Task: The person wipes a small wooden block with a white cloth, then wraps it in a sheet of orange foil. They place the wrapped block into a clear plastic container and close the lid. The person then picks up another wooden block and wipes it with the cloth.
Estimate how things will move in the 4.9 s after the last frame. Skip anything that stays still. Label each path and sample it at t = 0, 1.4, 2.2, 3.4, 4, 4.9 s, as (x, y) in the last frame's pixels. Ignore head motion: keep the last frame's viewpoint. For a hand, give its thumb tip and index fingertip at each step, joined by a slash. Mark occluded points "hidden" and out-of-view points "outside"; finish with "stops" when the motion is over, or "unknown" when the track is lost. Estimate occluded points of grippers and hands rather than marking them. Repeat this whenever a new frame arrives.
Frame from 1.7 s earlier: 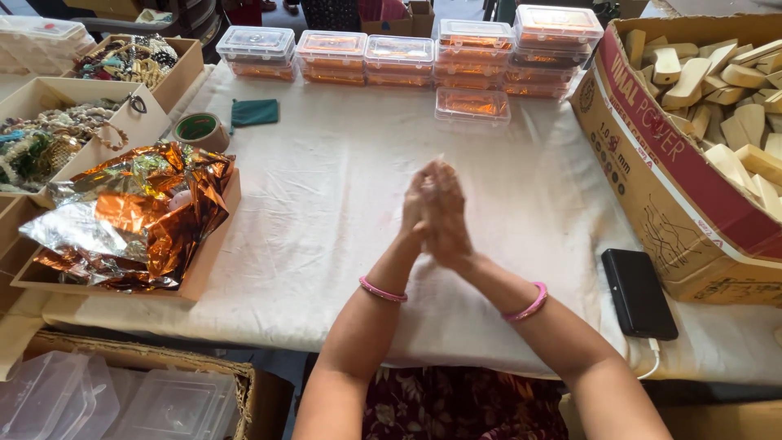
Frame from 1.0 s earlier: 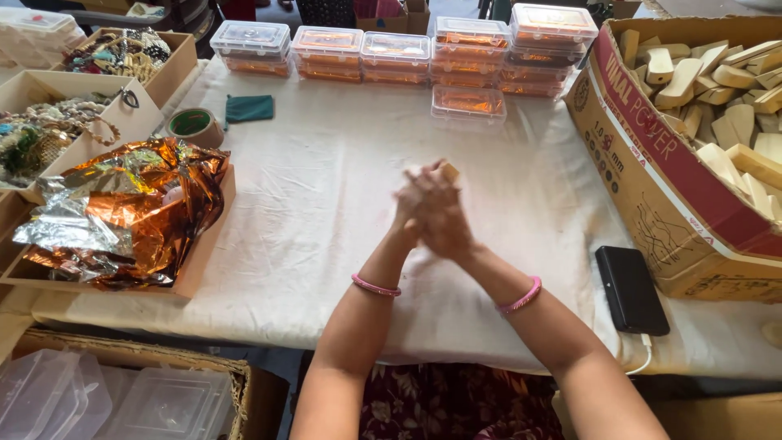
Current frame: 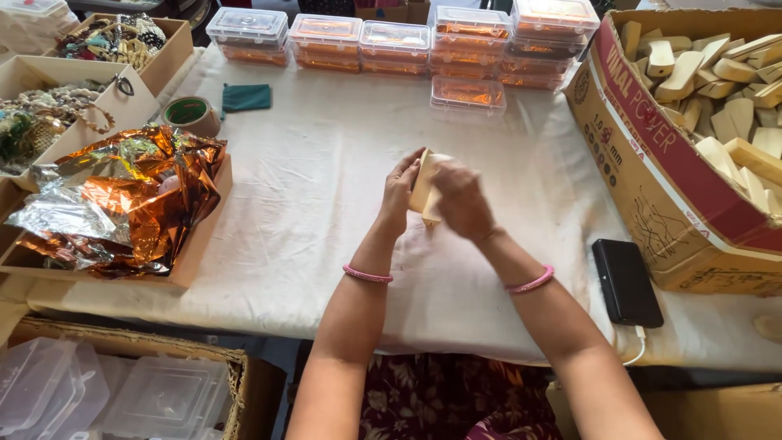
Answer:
white cloth: (442, 165) (473, 158) (430, 167) (460, 160) (477, 165) (467, 172)
small wooden block: (423, 182) (367, 176) stops
small wooden block: (431, 215) (451, 207) (429, 176) (444, 213) (440, 212) (435, 186)
left hand: (419, 166)/(429, 149) (450, 183)/(460, 170) (413, 168)/(430, 158) (435, 188)/(435, 163) (436, 185)/(449, 193) (432, 178)/(443, 174)
right hand: (436, 194)/(431, 175) (463, 167)/(486, 132) (399, 222)/(409, 171) (460, 171)/(453, 166) (432, 197)/(435, 178) (465, 174)/(472, 158)

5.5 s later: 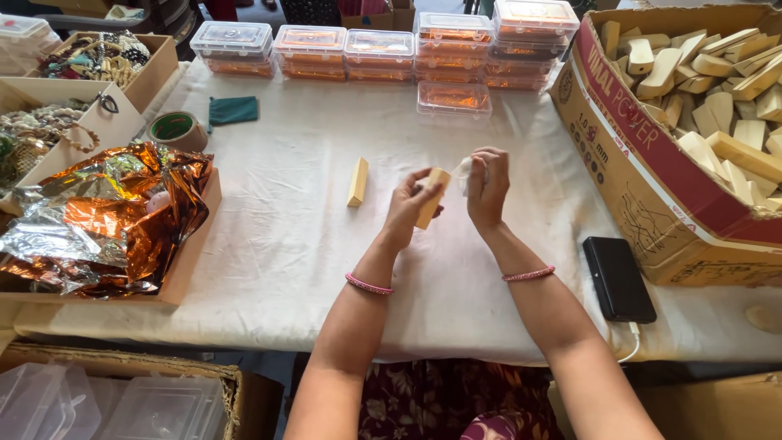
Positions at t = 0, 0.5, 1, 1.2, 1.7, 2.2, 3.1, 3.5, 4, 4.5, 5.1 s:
white cloth: (468, 175) (433, 190) (399, 205) (438, 170) (461, 169) (429, 206) (449, 149) (491, 169) (432, 172) (410, 167) (413, 200)
small wooden block: (357, 181) (357, 181) (357, 181) (357, 181) (361, 176) (410, 194) (420, 208) (379, 203) stops
small wooden block: (431, 198) (434, 219) (398, 177) (414, 181) (455, 191) (483, 228) (483, 228) (483, 228) (419, 172) (406, 159) (416, 165)
left hand: (438, 186)/(437, 174) (435, 190)/(451, 196) (396, 172)/(394, 162) (432, 187)/(431, 173) (361, 187)/(352, 177) (415, 182)/(405, 159) (425, 186)/(432, 171) (433, 198)/(429, 168) (411, 173)/(415, 175) (386, 165)/(400, 146) (404, 168)/(410, 151)
right hand: (472, 161)/(470, 159) (436, 194)/(435, 181) (404, 199)/(406, 174) (437, 179)/(455, 152) (459, 165)/(462, 150) (419, 184)/(417, 177) (420, 180)/(417, 166) (517, 146)/(497, 157) (431, 189)/(428, 184) (391, 231)/(389, 176) (412, 201)/(419, 161)

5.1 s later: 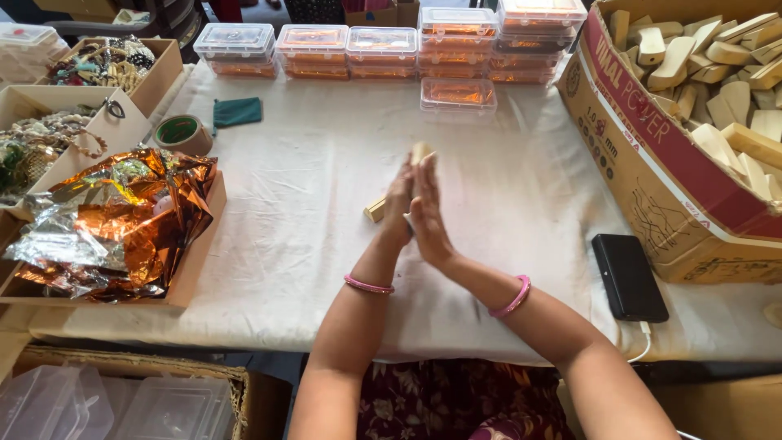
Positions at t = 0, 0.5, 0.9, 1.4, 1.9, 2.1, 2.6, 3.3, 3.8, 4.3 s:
white cloth: (415, 202) (428, 165) (458, 163) (452, 143) (441, 163) (480, 153) (461, 169) (435, 191) (444, 190) (426, 190)
small wooden block: (381, 207) (381, 207) (394, 198) (421, 207) (429, 216) (433, 187) (412, 199) (403, 180) (406, 179) (421, 189)
small wooden block: (419, 165) (419, 164) (442, 188) (442, 199) (441, 210) (441, 214) (422, 198) (415, 179) (424, 177) (431, 185)
left hand: (407, 169)/(413, 151) (412, 178)/(415, 152) (409, 202)/(402, 181) (427, 181)/(441, 173) (440, 188)/(445, 175) (440, 181)/(441, 165) (418, 186)/(402, 170) (402, 170)/(403, 152) (395, 170)/(403, 153) (418, 174)/(436, 167)
right hand: (414, 202)/(421, 162) (411, 201)/(425, 161) (455, 173)/(462, 144) (424, 191)/(436, 152) (431, 183)/(429, 168) (474, 156)/(477, 161) (426, 188)/(430, 186) (421, 188)/(426, 168) (432, 180)/(436, 166) (417, 193)/(419, 157)

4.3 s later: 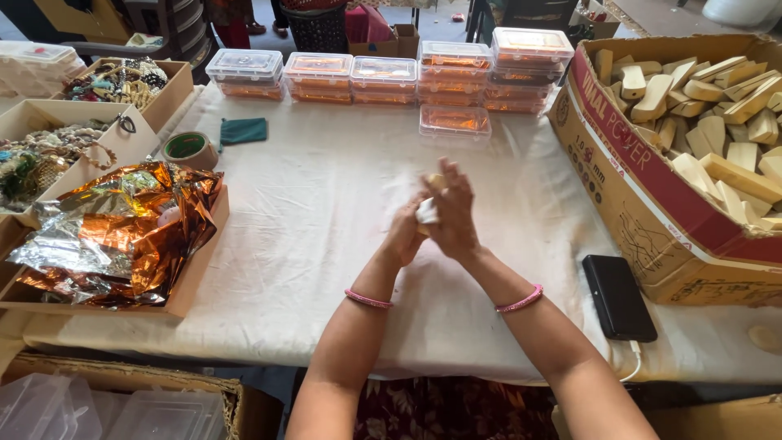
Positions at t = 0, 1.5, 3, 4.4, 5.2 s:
white cloth: (428, 210) (475, 185) (407, 225) (428, 204) (452, 175)
small wooden block: (425, 208) (440, 212) (373, 198) hidden (437, 224)
small wooden block: (433, 205) (447, 215) (379, 196) hidden (443, 227)
left hand: (420, 195)/(437, 189) (445, 230)/(439, 184) (358, 184)/(363, 174) (432, 218)/(428, 211) (434, 201)/(444, 196)
right hand: (419, 213)/(422, 178) (491, 175)/(485, 180) (414, 220)/(414, 211) (431, 210)/(422, 195) (450, 188)/(455, 164)

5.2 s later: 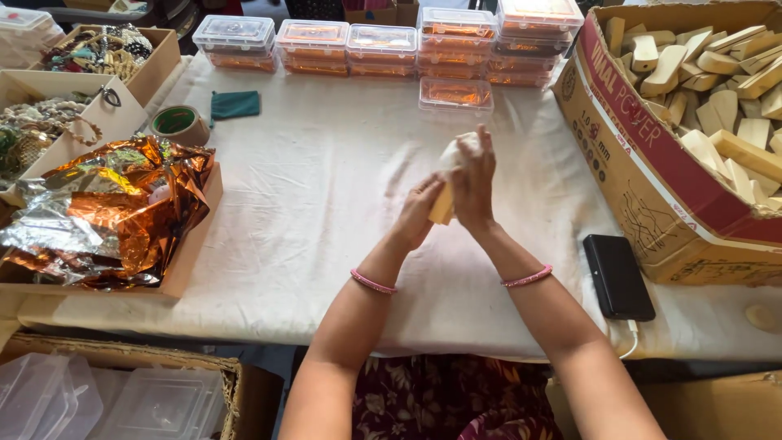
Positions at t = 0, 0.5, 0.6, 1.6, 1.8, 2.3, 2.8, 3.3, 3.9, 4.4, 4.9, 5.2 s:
white cloth: (457, 152) (424, 157) (451, 148) (469, 153) (431, 179) (404, 185) (455, 182) (453, 178) (404, 253) (458, 154) (461, 165) (373, 277)
small wooden block: (440, 203) (434, 206) (433, 207) (438, 180) (426, 173) (395, 155) (438, 180) (406, 174) (370, 168) (442, 206) (424, 187) (348, 166)
small wooden block: (446, 205) (439, 209) (438, 209) (444, 183) (433, 175) (406, 155) (443, 182) (412, 175) (377, 166) (447, 209) (431, 189) (356, 165)
left hand: (437, 178)/(447, 173) (406, 172)/(428, 161) (427, 177)/(442, 173) (443, 183)/(441, 163) (443, 209)/(429, 173) (382, 154)/(397, 145) (441, 186)/(445, 160) (440, 191)/(449, 157) (361, 155)/(362, 142) (439, 181)/(449, 168) (422, 175)/(426, 161) (345, 151)/(346, 136)
right hand: (454, 165)/(460, 140) (414, 192)/(406, 165) (441, 179)/(437, 164) (476, 157)/(475, 149) (440, 194)/(435, 175) (401, 215)/(393, 196) (465, 168)/(461, 160) (460, 166)/(457, 157) (416, 255)/(401, 259) (476, 166)/(490, 136) (451, 176)/(450, 163) (403, 284)/(381, 285)

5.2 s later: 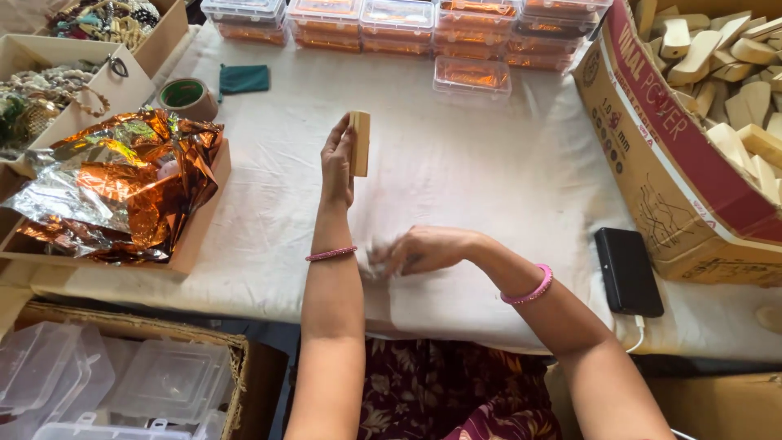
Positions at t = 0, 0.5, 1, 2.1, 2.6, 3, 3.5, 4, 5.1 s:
white cloth: (379, 257) (441, 167) (433, 180) (414, 145) (411, 166) (436, 170) (405, 171) (428, 160) (442, 149)
small wooden block: (356, 144) (415, 166) (417, 191) (418, 136) (421, 145) (435, 158) (416, 144) hidden (430, 191)
small wooden block: (363, 144) (420, 169) (418, 196) (428, 137) (430, 146) (443, 157) (425, 145) hidden (435, 193)
left hand: (352, 129)/(354, 113) (416, 170)/(409, 147) (424, 194)/(415, 174) (397, 140)/(410, 129) (403, 149)/(418, 132) (423, 157)/(437, 142) (398, 147)/(411, 129) (436, 176)/(423, 131) (428, 160)/(445, 150)
right hand: (408, 265)/(386, 265) (448, 172)/(443, 152) (439, 192)/(435, 179) (423, 176)/(411, 162) (431, 184)/(420, 181) (439, 170)/(439, 164) (418, 188)/(407, 182) (438, 171)/(432, 161) (437, 172)/(446, 134)

